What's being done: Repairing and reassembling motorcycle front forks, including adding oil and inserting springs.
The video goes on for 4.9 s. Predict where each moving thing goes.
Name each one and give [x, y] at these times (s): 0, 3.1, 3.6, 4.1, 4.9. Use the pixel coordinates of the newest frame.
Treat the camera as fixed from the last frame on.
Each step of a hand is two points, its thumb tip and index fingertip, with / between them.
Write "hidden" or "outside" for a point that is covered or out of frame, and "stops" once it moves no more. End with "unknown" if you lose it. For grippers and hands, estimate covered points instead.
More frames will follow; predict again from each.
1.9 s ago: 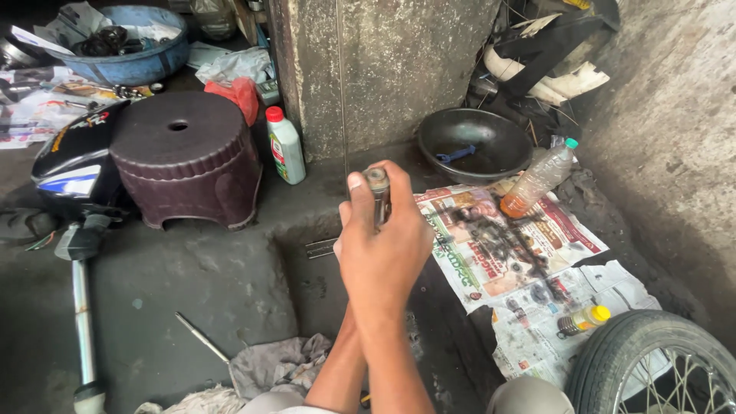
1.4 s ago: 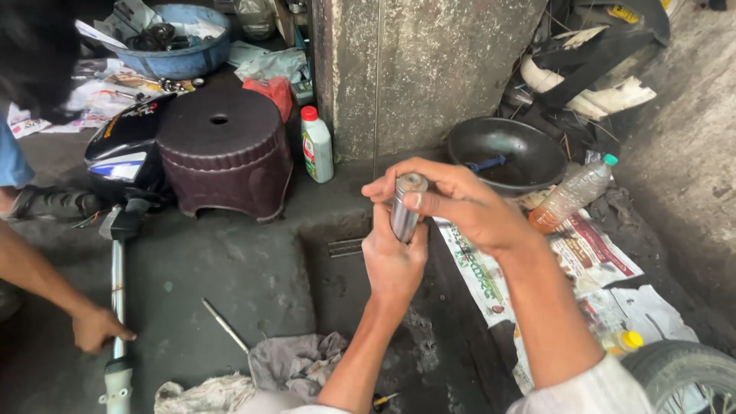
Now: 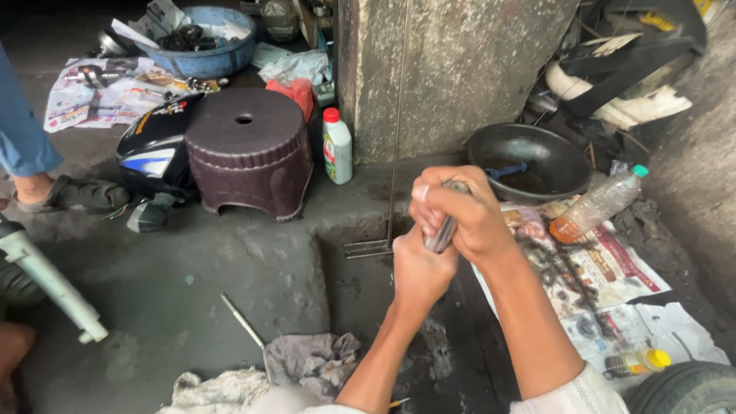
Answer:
chrome motorcycle fork leg: [439, 236] [467, 288] [452, 291] [448, 299] [434, 310]
large silver open-end wrench: hidden hidden hidden [379, 388] [533, 377]
right hand: [421, 198]/[440, 219] [493, 199]/[514, 215] [464, 205]/[482, 220] [443, 209]/[457, 222] [436, 210]/[447, 216]

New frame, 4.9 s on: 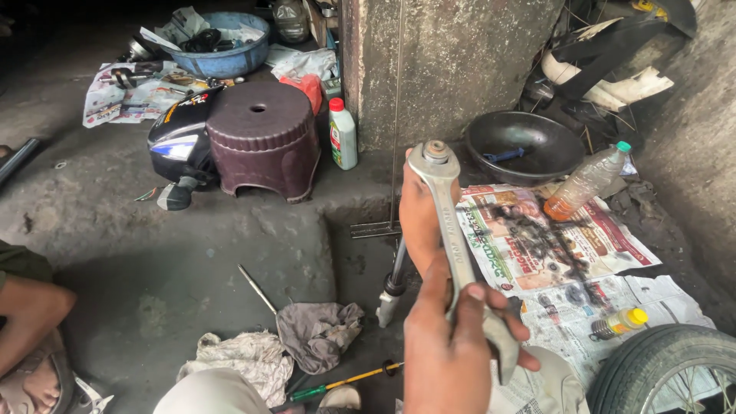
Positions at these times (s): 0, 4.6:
chrome motorcycle fork leg: [405, 241] [422, 251]
left hand: [467, 291]/[473, 245] [186, 383]/[192, 391]
right hand: [404, 156]/[415, 162] [428, 187]/[445, 197]

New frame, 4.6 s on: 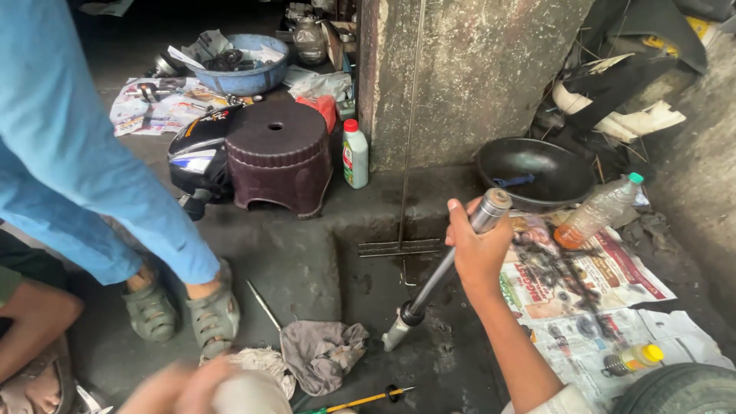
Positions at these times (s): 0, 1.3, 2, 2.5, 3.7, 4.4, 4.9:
chrome motorcycle fork leg: [446, 267] [461, 195] [447, 193] [450, 193] [434, 259] [444, 256] [442, 260]
large silver open-end wrench: hidden hidden hidden hidden outside outside [359, 369]
left hand: [208, 394]/[212, 402] [482, 171]/[459, 161] [487, 173]/[470, 163] [474, 170]/[456, 162] [334, 412]/[332, 394] [333, 392]/[347, 392] [369, 410]/[336, 369]
right hand: [452, 203]/[470, 213] [446, 202]/[426, 202] [423, 211]/[432, 198] [457, 188]/[429, 184] [416, 219]/[433, 227] [428, 219]/[445, 230] [426, 219]/[444, 229]

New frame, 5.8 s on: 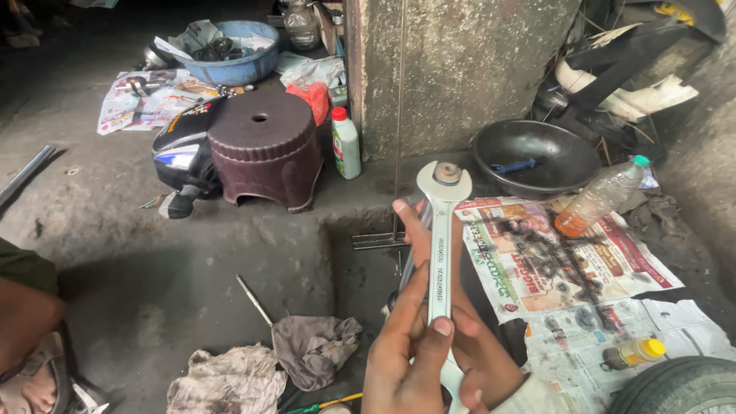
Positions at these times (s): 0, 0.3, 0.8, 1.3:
chrome motorcycle fork leg: [416, 244] [428, 222] [430, 234] [434, 233]
large silver open-end wrench: [440, 287] [443, 291] [408, 288] [385, 287]
left hand: [442, 321]/[437, 267] [439, 315]/[431, 245] [411, 307]/[415, 253] [389, 312]/[401, 263]
right hand: [397, 207]/[413, 217] [403, 195]/[416, 209] [404, 188]/[411, 209] [401, 199]/[409, 224]

